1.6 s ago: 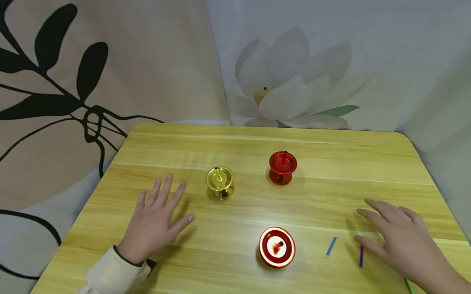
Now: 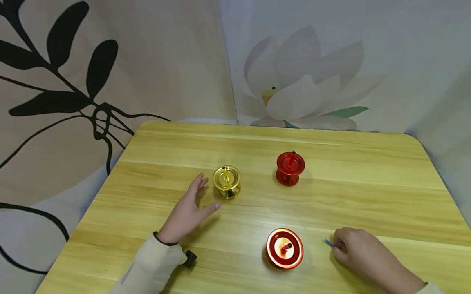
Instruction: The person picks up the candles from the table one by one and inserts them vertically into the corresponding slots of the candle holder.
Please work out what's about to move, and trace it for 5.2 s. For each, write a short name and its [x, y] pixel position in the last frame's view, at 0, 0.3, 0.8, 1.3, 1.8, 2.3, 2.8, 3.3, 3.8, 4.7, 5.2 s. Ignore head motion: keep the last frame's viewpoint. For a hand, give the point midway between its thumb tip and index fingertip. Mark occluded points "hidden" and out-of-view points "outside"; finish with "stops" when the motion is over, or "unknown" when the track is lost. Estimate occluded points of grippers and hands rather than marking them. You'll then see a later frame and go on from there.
blue birthday candle: [331, 244] [326, 238] [321, 233] [311, 218] [299, 212] [290, 206] [280, 199] [277, 196] [271, 192] [260, 187] [259, 184]
left hand: [206, 187] [209, 182] [215, 177] [221, 177] stops
right hand: [332, 250] [324, 243] [318, 239] [307, 226] [296, 220] [286, 212] [276, 206] [273, 202] [267, 199] [256, 193] [256, 191]

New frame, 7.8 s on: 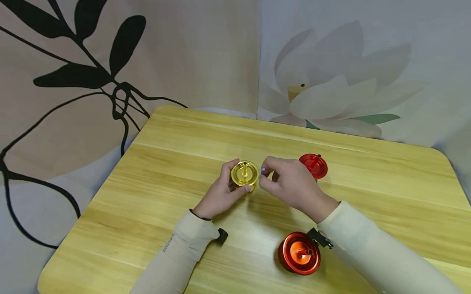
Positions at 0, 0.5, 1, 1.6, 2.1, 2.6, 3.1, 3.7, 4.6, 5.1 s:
blue birthday candle: [263, 171] [258, 168] [253, 166] [250, 163] [248, 162] [247, 161] [246, 156] [245, 160] stops
right hand: [258, 177] [254, 174] [249, 172] [246, 170] [244, 168] [244, 167] [243, 162] [242, 165] [245, 168] [251, 170]

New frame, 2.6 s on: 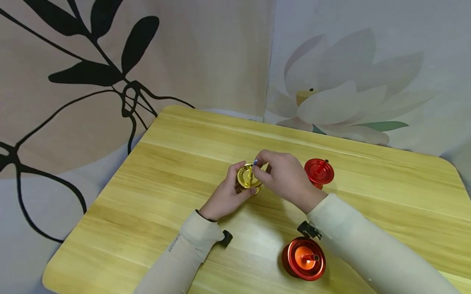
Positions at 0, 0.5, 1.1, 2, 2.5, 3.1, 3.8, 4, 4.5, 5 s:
left hand: [247, 175] [247, 175] [247, 175] [247, 174] [246, 174] [239, 179] [246, 196] [253, 201] [276, 195] [296, 186]
right hand: [252, 168] [251, 163] [250, 167] [253, 169] [259, 172] [270, 174] [284, 181] [288, 184] [302, 193] [318, 207]

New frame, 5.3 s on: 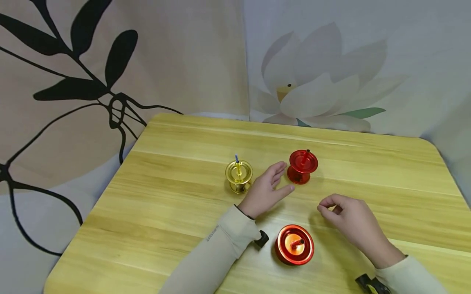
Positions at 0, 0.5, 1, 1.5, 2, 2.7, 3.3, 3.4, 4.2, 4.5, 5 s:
purple birthday candle: hidden hidden [380, 269] [381, 262] [374, 253] [375, 244] [365, 232] [362, 227] [344, 207] [339, 198] [326, 185]
left hand: [285, 173] [287, 163] [293, 159] [298, 159] stops
right hand: [314, 208] [341, 234] [364, 249] [373, 256] [369, 257] [367, 247] [356, 234] [353, 229] [337, 210] [331, 201] [319, 187]

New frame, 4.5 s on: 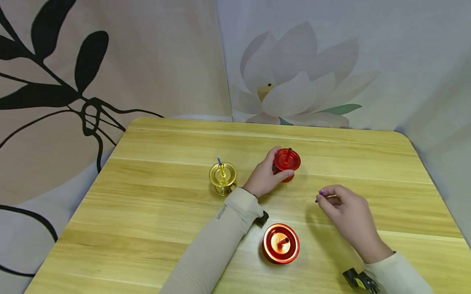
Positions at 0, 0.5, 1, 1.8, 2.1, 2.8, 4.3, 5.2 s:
purple birthday candle: [321, 194] [308, 183] [303, 173] [298, 162] [297, 158] [294, 150] [293, 142] [291, 147]
right hand: [314, 197] [302, 185] [297, 175] [293, 164] [291, 161] [289, 152] [287, 145] [286, 150]

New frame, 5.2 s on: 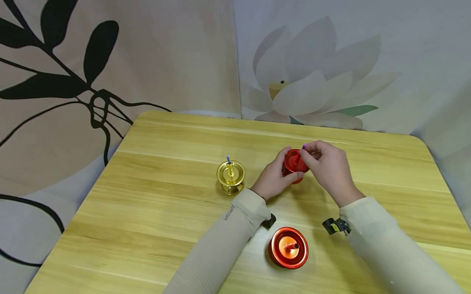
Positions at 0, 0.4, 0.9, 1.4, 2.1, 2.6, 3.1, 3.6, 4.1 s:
left hand: [292, 159] [292, 159] [292, 159] [291, 158] [282, 170] [278, 189] [282, 218] [288, 238] [291, 244]
right hand: [297, 151] [297, 153] [299, 158] [300, 161] [315, 181] [336, 209] [359, 233] [370, 246] [383, 256]

